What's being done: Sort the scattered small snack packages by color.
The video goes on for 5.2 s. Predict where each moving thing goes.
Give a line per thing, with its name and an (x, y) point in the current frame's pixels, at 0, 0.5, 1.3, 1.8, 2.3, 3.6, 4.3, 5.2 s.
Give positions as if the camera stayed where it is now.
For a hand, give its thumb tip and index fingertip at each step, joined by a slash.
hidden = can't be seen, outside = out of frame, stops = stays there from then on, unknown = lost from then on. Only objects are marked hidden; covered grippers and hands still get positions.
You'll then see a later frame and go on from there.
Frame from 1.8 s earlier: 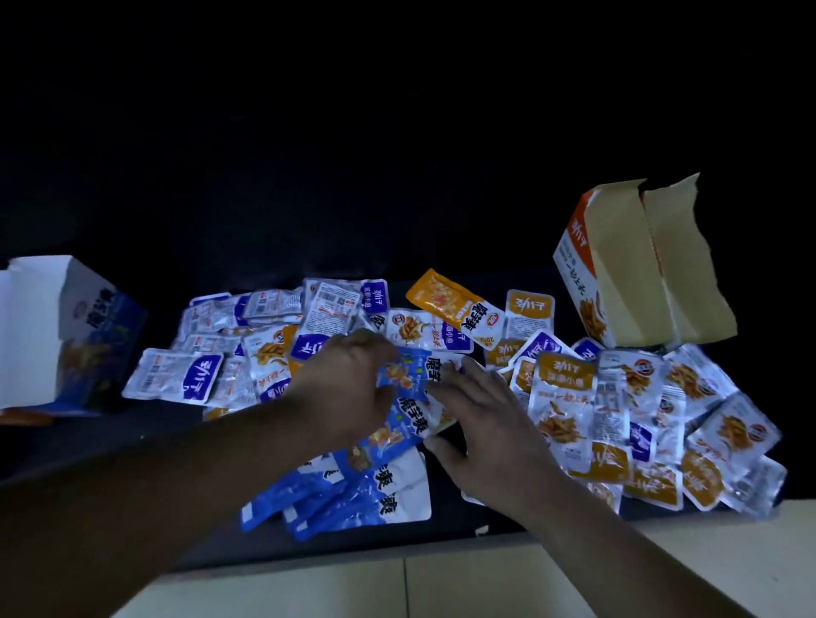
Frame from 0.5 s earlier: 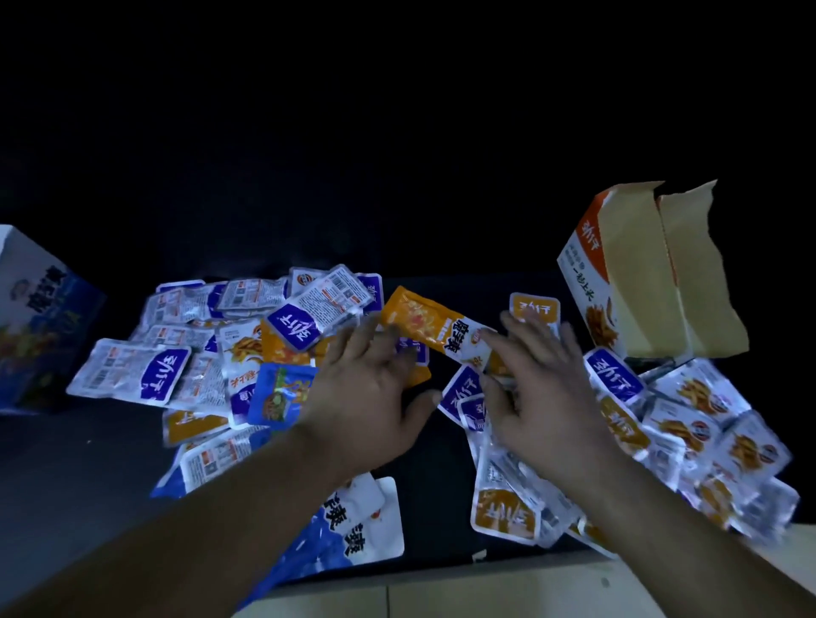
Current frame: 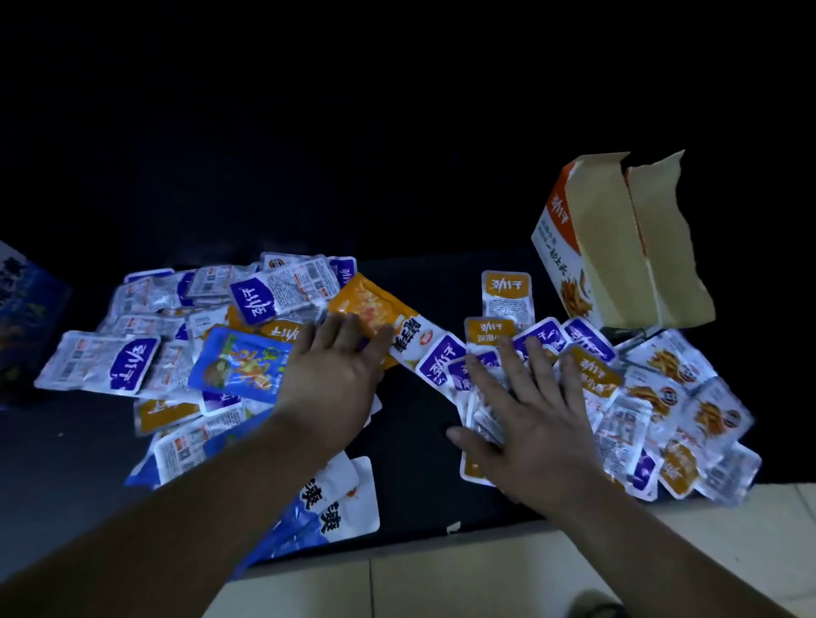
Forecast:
blue konjac snack packet: (249, 366) (201, 385) (201, 385) (201, 385) (201, 385) (163, 407) (131, 437) (158, 453)
purple and silver snack packet: (287, 291) (294, 284) (334, 280) (380, 336) (487, 365) (497, 340) stops
purple and silver snack packet: (99, 362) (99, 362) (99, 362) (99, 362) (99, 362) (99, 362) (117, 364) (228, 355)
blue konjac snack packet: hidden hidden (314, 436) hidden hidden (294, 448) hidden (308, 438)
left hand: (375, 371)/(382, 322) (348, 332)/(353, 331) (336, 320)/(321, 265) (358, 339)/(374, 346) (359, 406)/(375, 402) (251, 476)/(227, 403) (150, 369)/(130, 344) (194, 352)/(119, 319)
right hand: (455, 426)/(473, 354) (452, 383)/(463, 340) (487, 369)/(492, 316) (420, 357)/(436, 306) (458, 380)/(467, 318) (262, 497)/(292, 365) (173, 468)/(202, 362) (245, 341)/(261, 348)

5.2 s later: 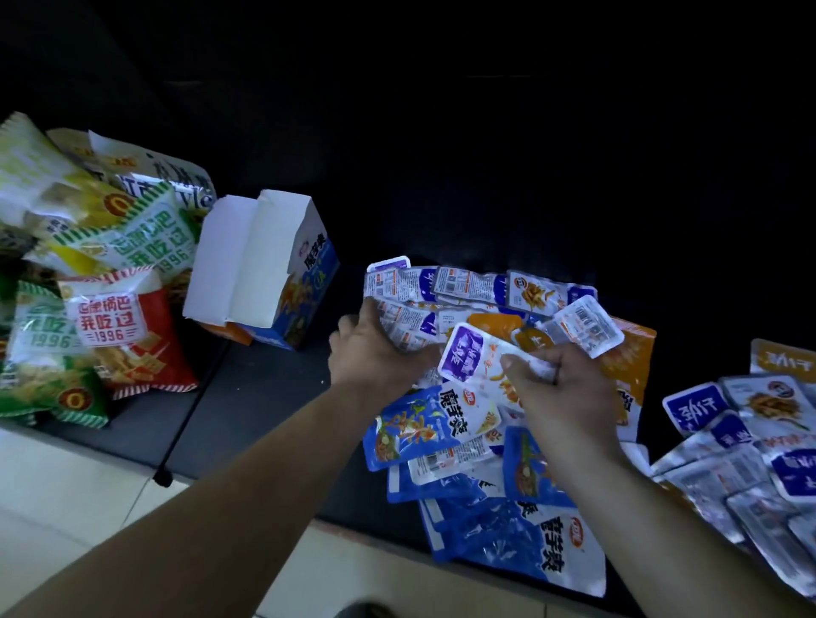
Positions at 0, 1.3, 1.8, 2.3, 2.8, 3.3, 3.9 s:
blue konjac snack packet: (431, 423) (431, 423) (431, 423) (431, 423) (406, 428) (286, 412) (221, 429)
purple and silver snack packet: (495, 363) (711, 415) hidden hidden hidden hidden hidden
purple and silver snack packet: (411, 327) (563, 419) (752, 432) (762, 434) stops
purple and silver snack packet: (453, 459) (453, 459) (453, 459) (453, 459) (453, 459) (453, 459) (399, 416)
blue konjac snack packet: (535, 469) (535, 469) (535, 469) (535, 469) (520, 463) (500, 442) (525, 420)
left hand: (449, 348)/(385, 300) (562, 416)/(541, 375) (805, 509)/outside (633, 480)/(658, 459) (485, 513)/(470, 433) (349, 451)/(370, 396) (364, 449)/(371, 427)
right hand: (509, 354)/(522, 365) (763, 414)/(777, 382) outside (688, 492)/(694, 429) (478, 513)/(494, 408) (443, 468)/(479, 387) (483, 427)/(497, 353)

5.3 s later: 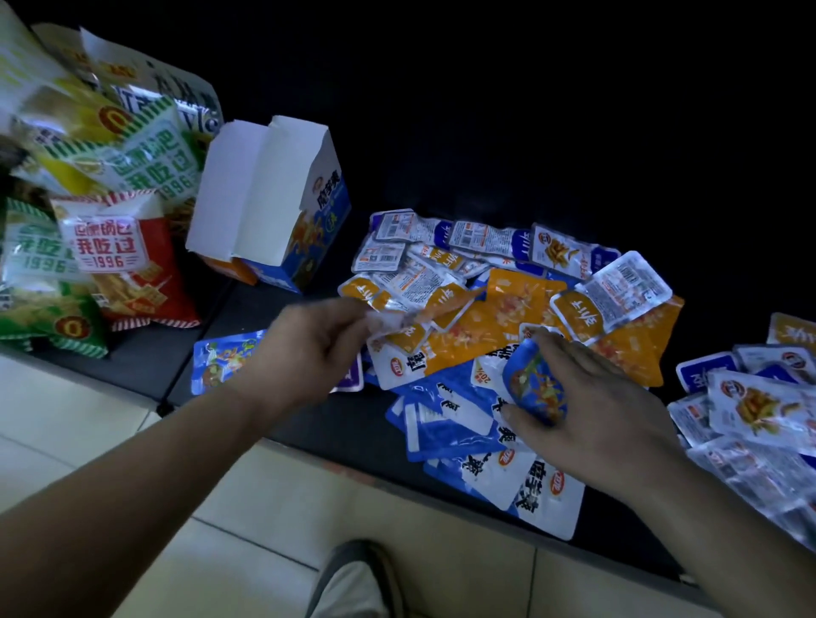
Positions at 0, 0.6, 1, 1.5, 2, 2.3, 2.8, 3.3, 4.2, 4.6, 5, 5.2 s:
orange konjac snack packet: (440, 344) (430, 348) (441, 335) (364, 348) (307, 357) (275, 362) stops
blue konjac snack packet: hidden hidden hidden (361, 275) (399, 333) (399, 342) (393, 410) stops
blue konjac snack packet: (535, 382) (533, 379) (531, 377) (545, 386) (559, 395) stops
gold and silver snack packet: (427, 287) (427, 287) (427, 287) (427, 287) (427, 287) (427, 287) (427, 287) (427, 277) (468, 247) (476, 350) (673, 403) outside
gold and silver snack packet: hidden hidden hidden hidden hidden hidden hidden hidden (393, 293) (430, 346) (627, 343) (757, 361)
left hand: (366, 315)/(373, 323) (378, 398)/(400, 336) (395, 350)/(424, 332) (311, 290)/(331, 288) (357, 323)/(361, 300) (372, 384)/(370, 330) (342, 350)/(356, 342) (352, 333)/(358, 317) (362, 273)/(353, 298) (437, 298)/(462, 304) (661, 394)/(645, 359) (775, 456)/(788, 396)
right hand: (499, 400)/(539, 308) (429, 414)/(478, 315) (456, 417)/(523, 288) (441, 411)/(472, 325) (403, 394)/(427, 358) (400, 387)/(427, 365) (438, 337)/(462, 334) (409, 305)/(436, 255) (451, 265)/(472, 215) (475, 338)/(476, 314) (685, 380)/(692, 402) outside

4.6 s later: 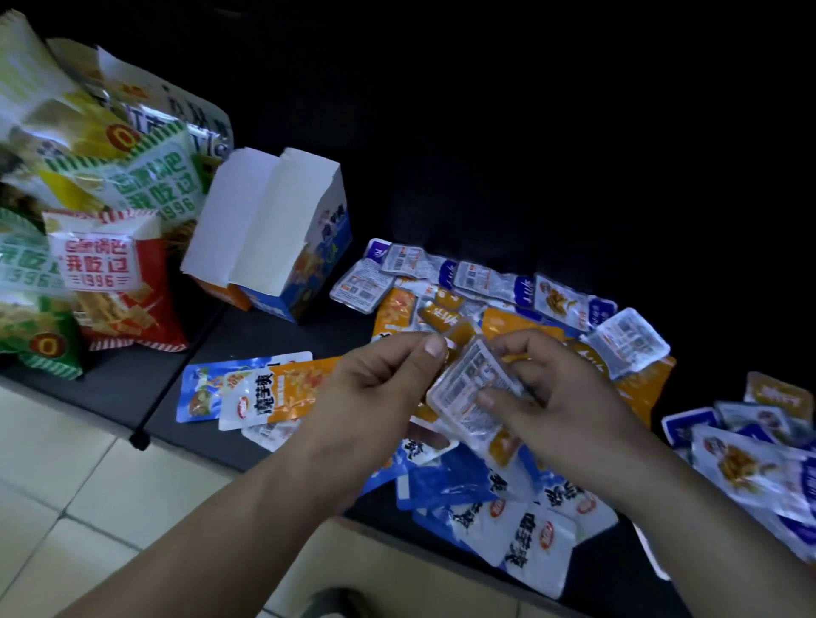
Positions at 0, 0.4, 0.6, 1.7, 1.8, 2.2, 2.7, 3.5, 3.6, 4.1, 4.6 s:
gold and silver snack packet: (478, 401) (675, 466) outside outside outside hidden hidden hidden hidden hidden hidden
gold and silver snack packet: (433, 395) (593, 392) (702, 412) (746, 496) stops
gold and silver snack packet: hidden hidden hidden (434, 350) (436, 348) (400, 331) (423, 396) (465, 387) (470, 389) (490, 386) (491, 400)
purple and silver snack packet: (365, 278) (365, 278) (365, 278) (365, 278) (365, 278) (365, 278) (365, 278) (373, 255) (370, 256) (362, 297) (369, 296)
left hand: (444, 348)/(467, 355) (656, 455)/(640, 419) (762, 523)/(773, 464) (449, 342)/(398, 337) (443, 341)/(406, 345) (383, 316)/(364, 324) (387, 383)/(390, 381) (394, 320)/(402, 254) (398, 314)/(408, 263) (419, 358)/(426, 294) (383, 335)/(413, 297)
right hand: (477, 388)/(480, 365) (677, 441)/(683, 463) outside (546, 424)/(546, 375) (548, 421)/(551, 373) (487, 417)/(497, 366) (424, 364)/(437, 349) (474, 359)/(492, 333) (476, 359)/(495, 334) (487, 377)/(517, 343) (494, 371)/(504, 338)

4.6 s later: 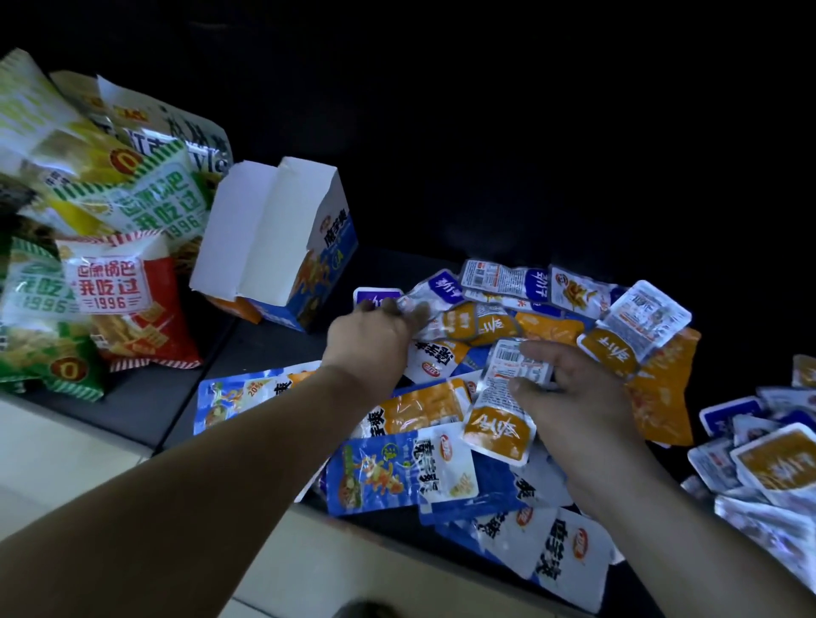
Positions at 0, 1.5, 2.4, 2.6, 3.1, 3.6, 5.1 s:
gold and silver snack packet: (509, 401) (499, 430) (705, 551) outside hidden hidden hidden
gold and silver snack packet: (446, 324) (503, 360) (704, 393) outside outside outside hidden
purple and silver snack packet: (377, 301) (383, 298) (755, 456) outside outside outside hidden
purple and silver snack packets: (505, 280) (505, 280) (505, 280) (505, 280) (505, 280) (505, 280) (427, 379)
left hand: (394, 339)/(422, 299) (389, 338)/(388, 311) (689, 492)/(691, 399) outside (781, 533)/(800, 467) (490, 341)/(493, 297) (409, 357)/(428, 365)
right hand: (510, 370)/(518, 335) (511, 383)/(505, 336) (724, 463)/(737, 427) outside outside (590, 395)/(590, 348) (576, 305)/(568, 319)

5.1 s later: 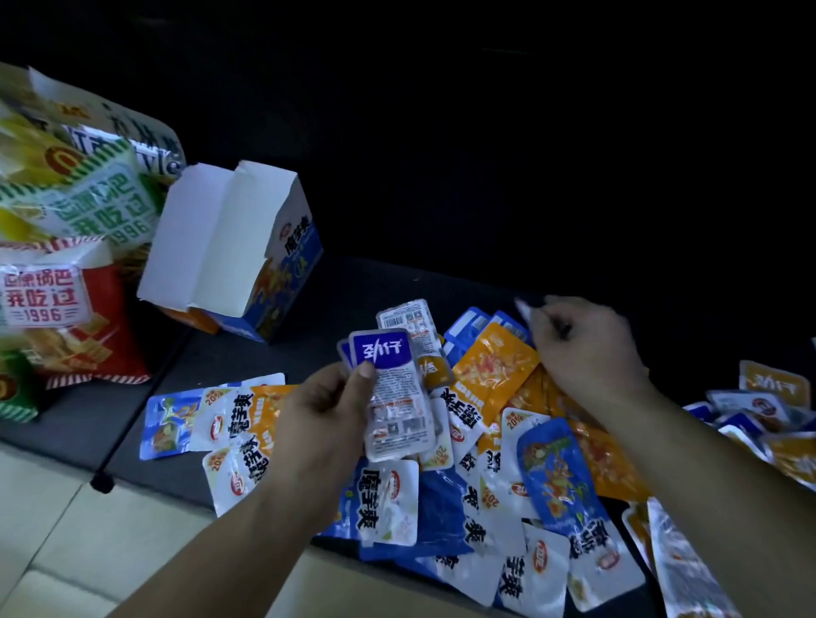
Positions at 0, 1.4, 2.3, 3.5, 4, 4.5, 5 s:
gold and silver snack packet: (616, 355) (616, 355) (616, 355) (616, 355) (616, 355) (616, 355) (586, 356)
blue konjac snack packet: (374, 502) (374, 502) (374, 502) (374, 502) (374, 502) (337, 480) (298, 457)
blue konjac snack packet: (574, 507) (574, 507) (574, 507) (574, 507) (589, 513) (532, 479) (532, 479)
purple and silver snack packets: (390, 392) (534, 446) (559, 425) outside outside outside hidden
left hand: (371, 370)/(390, 378) (443, 365)/(438, 328) (411, 330)/(413, 289) (732, 584)/(750, 540) (560, 555)/(562, 471) (420, 481)/(380, 403) (430, 476)/(418, 431)
right hand: (539, 315)/(532, 328) (547, 402)/(542, 379) (578, 387)/(576, 372) outside (588, 534)/(596, 449) (544, 466)/(574, 434) (556, 408)/(579, 342)

